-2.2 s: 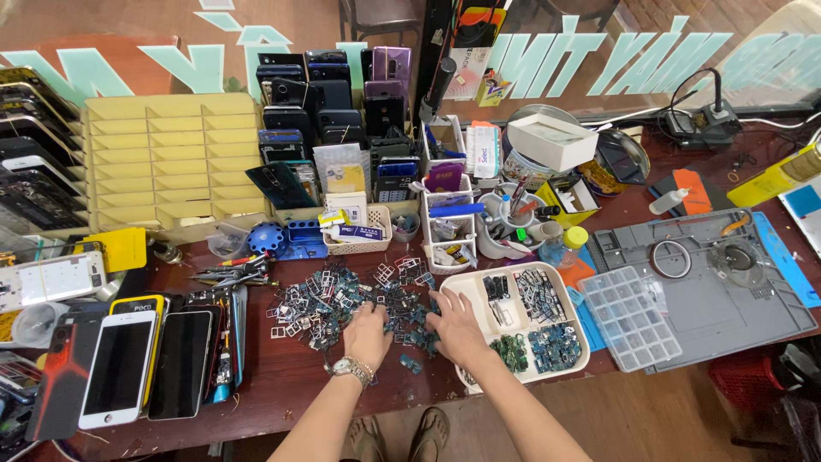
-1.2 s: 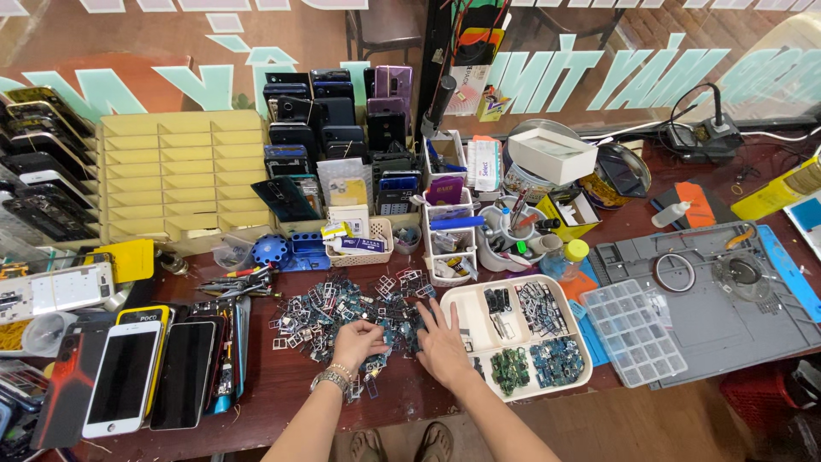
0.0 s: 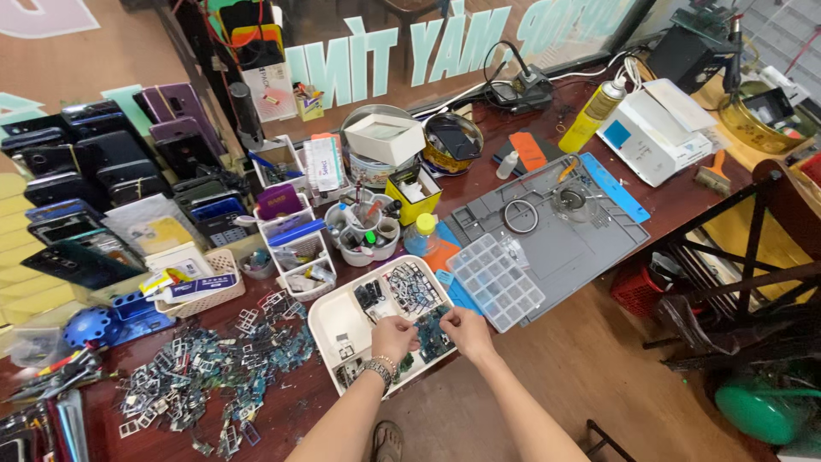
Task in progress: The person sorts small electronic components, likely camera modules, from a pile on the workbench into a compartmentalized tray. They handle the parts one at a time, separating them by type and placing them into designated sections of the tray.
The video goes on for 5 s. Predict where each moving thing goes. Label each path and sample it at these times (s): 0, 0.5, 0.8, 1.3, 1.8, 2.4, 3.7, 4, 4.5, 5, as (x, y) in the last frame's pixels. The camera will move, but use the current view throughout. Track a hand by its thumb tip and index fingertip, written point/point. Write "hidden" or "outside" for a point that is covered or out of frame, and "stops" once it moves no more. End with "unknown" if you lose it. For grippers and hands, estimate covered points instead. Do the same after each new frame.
black SIM card tray: hidden hidden hidden hidden hidden hidden (282, 349) (292, 339) (355, 318) (357, 329)
left hand: (415, 328)/(414, 331) (429, 336)/(431, 331) (411, 322)/(413, 321) (349, 326)/(355, 323) (272, 350)/(276, 346) (250, 393)/(249, 388) (274, 343)/(280, 342) (283, 334)/(289, 334) (354, 319)/(354, 318) (348, 325)/(349, 325)
right hand: (443, 323)/(446, 323) (453, 326)/(452, 316) (427, 319)/(429, 312) (365, 328)/(367, 323) (303, 371)/(301, 362) (285, 385)/(278, 369) (290, 341)/(294, 338) (306, 331)/(308, 328) (366, 320)/(369, 317) (375, 313)/(378, 311)

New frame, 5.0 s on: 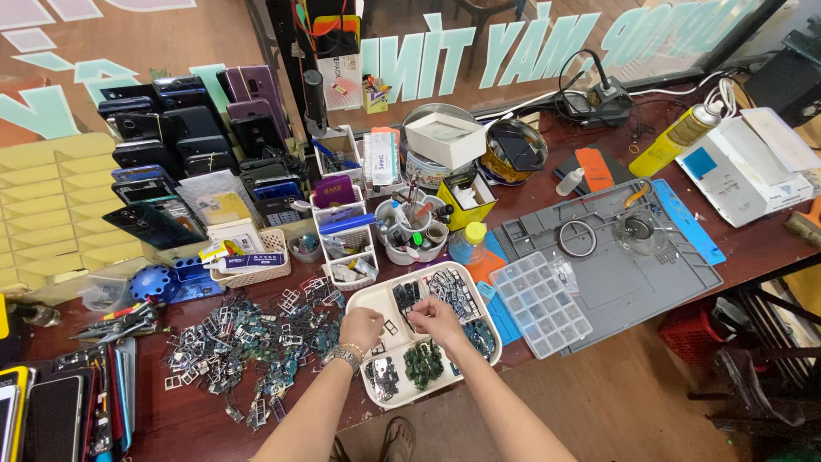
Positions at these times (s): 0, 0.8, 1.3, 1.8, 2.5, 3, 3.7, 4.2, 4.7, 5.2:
dark metal SIM card tray: hidden hidden hidden hidden (315, 320) (326, 319) (422, 313) (444, 297) hidden hidden
left hand: (381, 321)/(382, 321) (428, 309)/(431, 304) (325, 317)/(324, 318) (291, 335)/(289, 330) (308, 316)/(312, 314) (317, 315)/(321, 314) (417, 311)/(419, 309) (426, 309)/(429, 304) (355, 309)/(359, 308) (307, 338)/(308, 336)
right hand: (410, 314)/(413, 313) (459, 297)/(460, 289) (352, 321)/(357, 316) (313, 331)/(306, 313) (319, 319)/(323, 317) (333, 315)/(331, 309) (425, 314)/(426, 314) (443, 301)/(450, 289) (380, 318)/(382, 310) (333, 363)/(329, 341)

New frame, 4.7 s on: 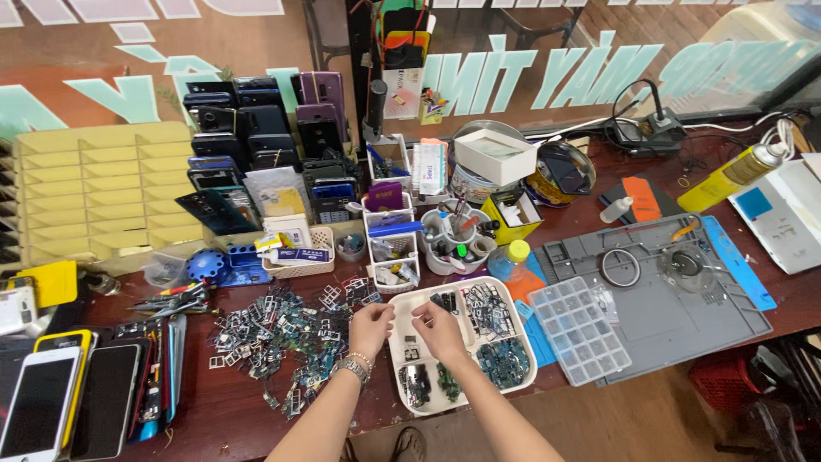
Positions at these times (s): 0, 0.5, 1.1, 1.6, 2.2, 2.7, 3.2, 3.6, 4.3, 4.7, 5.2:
small blue circuit board: hidden hidden hidden hidden (342, 330) (328, 334) (314, 341) (331, 333) (395, 328) (466, 338) (490, 349)
left hand: (390, 310)/(394, 310) (340, 332)/(341, 331) (345, 334)/(344, 331) (337, 348)/(337, 346) (345, 337)/(342, 331) (330, 334)/(331, 330) (316, 340)/(316, 333) (325, 339)/(323, 333) (385, 337)/(388, 332) (459, 347)/(457, 344) (484, 357)/(478, 346)
right hand: (414, 322)/(417, 315) (366, 360)/(364, 338) (352, 358)/(353, 323) (353, 360)/(353, 342) (352, 331)/(351, 335) (366, 342)/(366, 328) (342, 362)/(338, 350) (336, 341)/(338, 327) (401, 339)/(400, 336) (470, 350)/(473, 346) (513, 357)/(513, 344)

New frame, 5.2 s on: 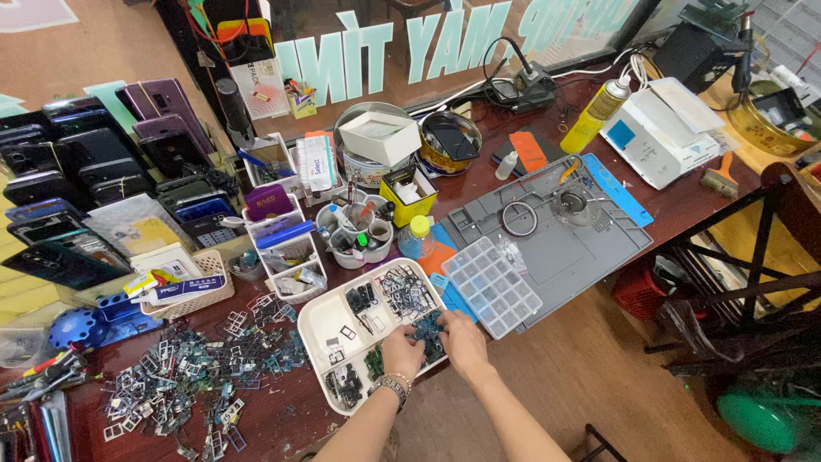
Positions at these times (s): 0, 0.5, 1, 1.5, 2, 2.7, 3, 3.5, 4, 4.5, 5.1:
narrow blue circuit board: hidden hidden hidden hidden hidden (307, 328) (311, 341) (308, 341) (374, 331) (434, 333) hidden
left hand: (420, 342)/(414, 333) (387, 329)/(388, 325) (274, 354)/(274, 352) (232, 380)/(233, 373) (237, 374)/(236, 369) (302, 378)/(300, 357) (305, 375)/(298, 365) (301, 347)/(297, 344) (366, 331)/(366, 334) (416, 340)/(418, 348) (365, 321)/(370, 324)
right hand: (444, 335)/(442, 323) (389, 331)/(390, 325) (306, 357)/(309, 348) (263, 380)/(262, 367) (278, 355)/(287, 346) (308, 339)/(312, 323) (315, 342)/(317, 333) (312, 342)/(312, 334) (379, 331)/(378, 323) (443, 330)/(441, 314) (373, 325)/(372, 315)

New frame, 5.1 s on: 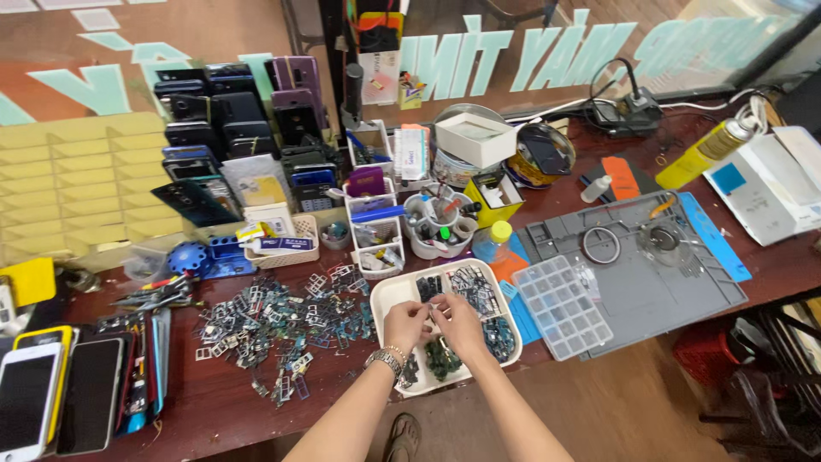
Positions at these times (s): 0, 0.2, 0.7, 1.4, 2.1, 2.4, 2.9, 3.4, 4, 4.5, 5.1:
silver SIM card tray: hidden hidden hidden (256, 296) (273, 296) (280, 286) (312, 291) (384, 296) (473, 306) hidden hidden
silver SIM card tray: hidden hidden hidden hidden hidden (276, 297) (294, 290) (377, 299) (461, 305) hidden hidden
left hand: (427, 308)/(429, 312) (390, 304)/(391, 305) (293, 308)/(293, 309) (254, 312)/(243, 299) (253, 314)/(245, 304) (279, 294)/(283, 292) (291, 296)/(295, 293) (375, 301)/(378, 301) (457, 298)/(455, 300) (425, 291)/(428, 293) (336, 304)/(341, 302)
right hand: (435, 313)/(435, 303) (400, 311)/(400, 301) (327, 314)/(327, 305) (260, 306)/(266, 290) (272, 297)/(280, 289) (282, 289)/(287, 283) (317, 290)/(318, 289) (383, 301)/(386, 296) (477, 306)/(485, 293) (442, 289)/(445, 281) (359, 303)/(360, 298)

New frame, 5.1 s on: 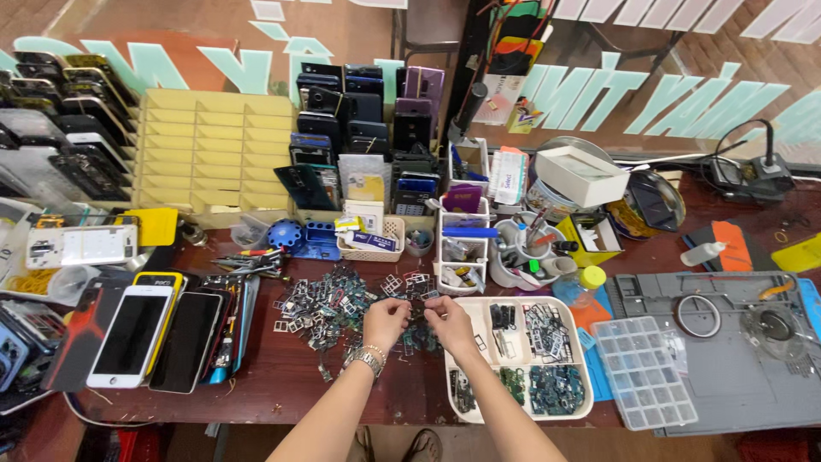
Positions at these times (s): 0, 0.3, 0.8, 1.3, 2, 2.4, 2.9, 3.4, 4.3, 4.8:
white SIM card tray: hidden hidden hidden (332, 306) (341, 298) (351, 297) (418, 319) (461, 331) stops
small dark SIM card tray: hidden hidden hidden hidden (350, 303) (358, 298) (434, 316) (477, 324) stops
left hand: (405, 307)/(409, 306) (335, 305)/(332, 300) (307, 317)/(288, 304) (337, 312)/(333, 310) (338, 304)/(344, 302) (353, 304)/(356, 301) (414, 321)/(418, 320) (451, 323)/(449, 310) (344, 303)/(343, 300) (327, 303)/(327, 299)
right hand: (427, 312)/(428, 307) (387, 317)/(388, 308) (366, 313)/(368, 302) (352, 311)/(353, 301) (370, 293)/(369, 293) (368, 301)/(366, 302) (440, 317)/(438, 317) (482, 332)/(484, 326) (387, 310)/(390, 305) (349, 305)/(350, 296)

